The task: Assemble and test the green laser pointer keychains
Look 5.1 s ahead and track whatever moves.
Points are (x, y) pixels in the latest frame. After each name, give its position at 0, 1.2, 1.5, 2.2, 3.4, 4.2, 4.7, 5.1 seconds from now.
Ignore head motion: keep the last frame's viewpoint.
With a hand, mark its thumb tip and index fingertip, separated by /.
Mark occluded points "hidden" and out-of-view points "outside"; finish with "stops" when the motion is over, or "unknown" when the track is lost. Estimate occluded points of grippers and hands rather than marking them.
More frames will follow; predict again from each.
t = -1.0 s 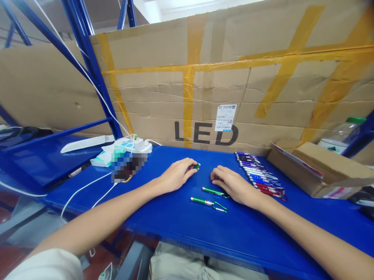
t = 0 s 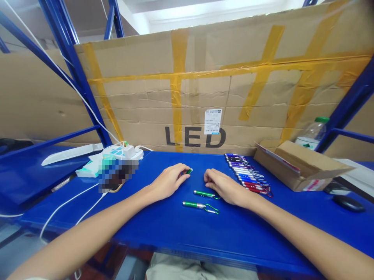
green laser pointer body: (189, 170) (190, 172) (189, 171) (189, 172) (192, 180) (182, 165) stops
left hand: (190, 175)/(191, 172) (191, 177)/(192, 174) (191, 176)/(192, 174) (191, 177)/(192, 175) (194, 182)/(198, 181) (183, 168)/(184, 166) stops
right hand: (207, 183)/(207, 185) (205, 184)/(208, 185) (207, 183)/(209, 186) (207, 183)/(209, 186) (206, 181)/(206, 184) (199, 180)/(194, 176) (190, 184)/(186, 175) (189, 187)/(185, 174)

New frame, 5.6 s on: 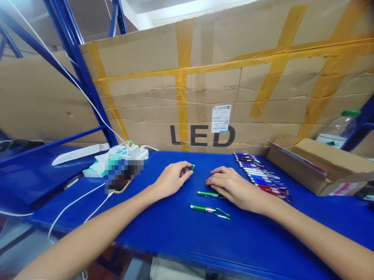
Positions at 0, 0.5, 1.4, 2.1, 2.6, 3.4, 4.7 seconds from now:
green laser pointer body: (191, 167) (196, 172) (197, 173) (197, 174) (199, 177) (203, 183) (199, 176)
left hand: (193, 171)/(193, 168) (198, 177)/(198, 173) (198, 178)/(199, 174) (199, 178)/(199, 175) (202, 182)/(203, 179) (207, 187)/(208, 187) (200, 180)/(203, 177)
right hand: (210, 186)/(205, 190) (214, 184)/(211, 189) (211, 186)/(213, 189) (212, 186)/(210, 185) (214, 184)/(209, 182) (210, 183)/(203, 172) (217, 187)/(212, 188)

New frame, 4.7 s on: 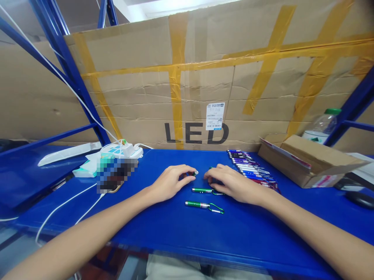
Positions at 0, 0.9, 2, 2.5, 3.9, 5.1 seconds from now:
green laser pointer body: (193, 173) (196, 179) (194, 176) (198, 179) (192, 169) (194, 168)
left hand: (195, 177)/(198, 174) (197, 182)/(200, 179) (195, 179)/(199, 175) (198, 182)/(202, 177) (195, 176)/(196, 168) (193, 174)/(197, 163)
right hand: (211, 183)/(207, 184) (206, 179)/(199, 174) (209, 179)/(209, 181) (205, 181)/(202, 181) (215, 172)/(212, 177) (211, 175)/(208, 180)

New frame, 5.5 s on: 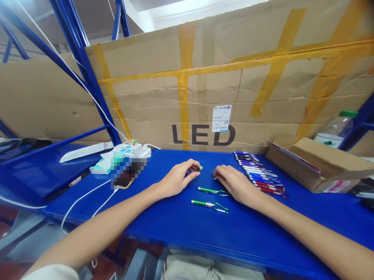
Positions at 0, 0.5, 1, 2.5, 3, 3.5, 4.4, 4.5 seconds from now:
green laser pointer body: (199, 168) (202, 172) (204, 176) (203, 177) (202, 174) (199, 169) (201, 172) (200, 173)
left hand: (200, 173)/(201, 169) (202, 176)/(206, 172) (203, 179)/(207, 175) (204, 178)/(204, 178) (202, 176)/(203, 174) (200, 172)/(200, 170) (201, 175)/(203, 173) (202, 176)/(203, 173)
right hand: (217, 175)/(216, 180) (216, 172)/(213, 172) (214, 176)/(210, 178) (211, 176)/(211, 181) (214, 175)/(216, 178) (222, 172)/(222, 171) (218, 175)/(221, 181) (217, 172)/(222, 180)

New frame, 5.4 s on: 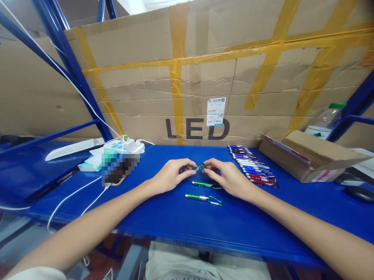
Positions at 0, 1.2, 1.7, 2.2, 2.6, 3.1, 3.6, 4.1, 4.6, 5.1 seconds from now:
green laser pointer keychain: (203, 184) (203, 184) (203, 184) (203, 184) (203, 184) (203, 184) (203, 184) (203, 184) (197, 182) (196, 181)
green end cap with clip: (203, 166) (201, 169) (203, 165) (204, 171) (203, 174) (202, 176) hidden hidden hidden hidden
left hand: (196, 171)/(197, 168) (196, 170)/(197, 166) (195, 169)/(197, 166) (193, 173)/(193, 171) (193, 174)/(193, 173) (194, 177)/(193, 175) (192, 175)/(191, 174) (190, 174)/(189, 173) (192, 172)/(191, 173) (195, 177)/(193, 174)
right hand: (204, 169)/(202, 169) (204, 173)/(199, 169) (208, 166)/(204, 166) (208, 168)/(208, 172) (206, 171)/(204, 174) (204, 175)/(204, 178) (202, 182)/(201, 184) (206, 181)/(199, 182) (204, 184)/(197, 183) (204, 182)/(203, 184)

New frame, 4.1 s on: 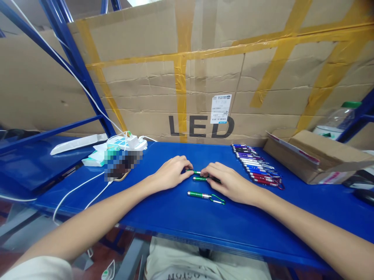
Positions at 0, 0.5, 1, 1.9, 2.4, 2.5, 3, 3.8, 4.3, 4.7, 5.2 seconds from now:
green laser pointer keychain: (205, 196) (205, 196) (205, 196) (205, 196) (205, 196) (205, 196) (205, 196) (205, 196) (202, 195) (203, 185) (201, 179)
left hand: (193, 172)/(192, 170) (194, 170)/(193, 171) (198, 175)/(195, 171) (197, 177)/(197, 174) (196, 174)/(197, 173) (196, 173)/(197, 171) (196, 173)/(197, 172) (197, 176)/(195, 173) (197, 174)/(195, 172) (200, 178)/(197, 172) (201, 180)/(197, 172)
right hand: (209, 179)/(201, 179) (207, 182)/(200, 181) (206, 181)/(205, 182) (208, 181)/(209, 182) (207, 178)/(208, 178) (208, 179)/(208, 180) (210, 175)/(207, 176) (208, 174)/(206, 177) (201, 199)/(206, 192) (203, 187)/(208, 187) (205, 177)/(205, 178)

